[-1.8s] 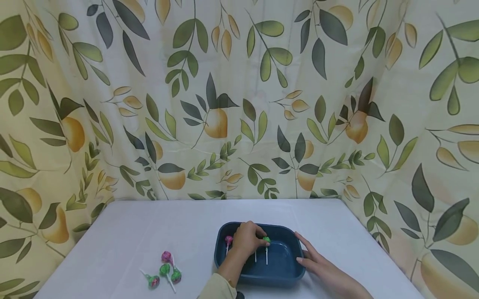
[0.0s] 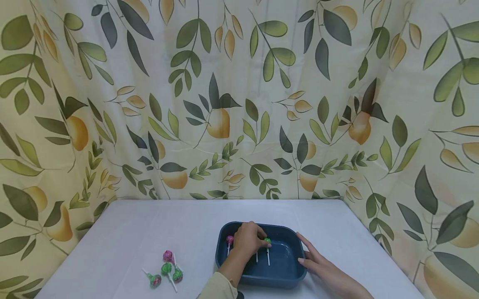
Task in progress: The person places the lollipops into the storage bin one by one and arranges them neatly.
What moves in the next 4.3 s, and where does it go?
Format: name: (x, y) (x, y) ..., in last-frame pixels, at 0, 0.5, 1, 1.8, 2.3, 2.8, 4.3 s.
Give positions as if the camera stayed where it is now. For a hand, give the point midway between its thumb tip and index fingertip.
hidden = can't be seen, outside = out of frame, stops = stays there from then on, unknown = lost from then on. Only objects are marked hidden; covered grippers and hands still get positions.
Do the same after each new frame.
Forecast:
left hand: (276, 241) (276, 239) (275, 238) (268, 232) (255, 227) (240, 224) (197, 241)

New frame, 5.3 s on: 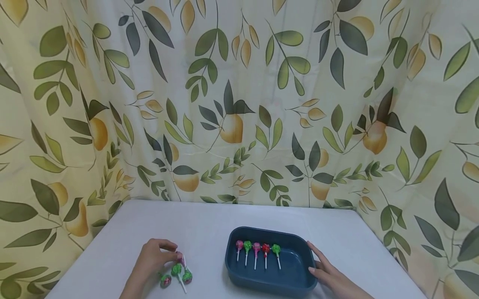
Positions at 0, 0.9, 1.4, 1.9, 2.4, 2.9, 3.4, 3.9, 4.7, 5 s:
pink lollipop: (180, 257) (178, 254) (179, 249) (181, 241) (184, 234) (190, 229) (197, 224) (208, 222) (227, 223) (238, 226)
left hand: (188, 252) (188, 255) (187, 248) (191, 240) (195, 232) (200, 228) (207, 224) (218, 221) (239, 222) (249, 225)

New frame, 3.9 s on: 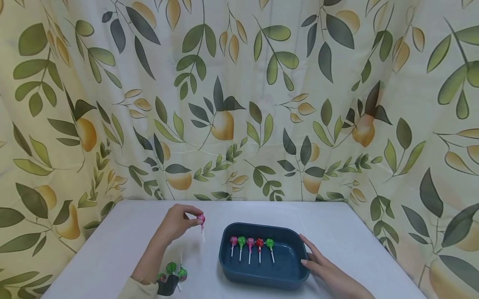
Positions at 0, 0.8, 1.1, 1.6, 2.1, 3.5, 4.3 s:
pink lollipop: (201, 219) (220, 220) (231, 223) (247, 227) (259, 231) (281, 238) (281, 241)
left hand: (212, 219) (232, 218) (242, 221) (258, 226) (269, 230) (291, 236) (291, 238)

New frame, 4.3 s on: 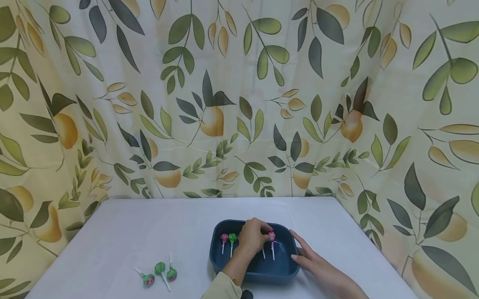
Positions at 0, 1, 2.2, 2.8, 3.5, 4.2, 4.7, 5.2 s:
left hand: (282, 233) (280, 237) (280, 238) (280, 237) (280, 236) (280, 233) (268, 229) (255, 225)

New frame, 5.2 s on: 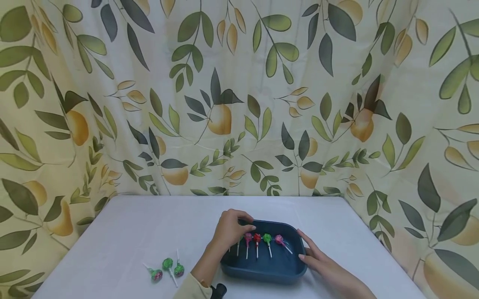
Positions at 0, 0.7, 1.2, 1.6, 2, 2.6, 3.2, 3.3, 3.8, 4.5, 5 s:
left hand: (262, 224) (232, 228) (208, 238) (191, 247) (184, 255) (182, 260) (179, 263) (179, 263) (179, 263) (180, 261) (180, 258)

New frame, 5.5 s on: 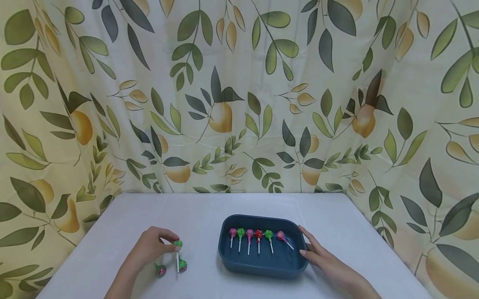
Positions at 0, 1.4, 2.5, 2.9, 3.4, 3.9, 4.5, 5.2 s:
green lollipop: (177, 245) (206, 226) (232, 231) (237, 234) (237, 238) (236, 240) (236, 242) (235, 244)
left hand: (189, 245) (217, 226) (243, 230) (247, 234) (247, 239) (247, 240) stops

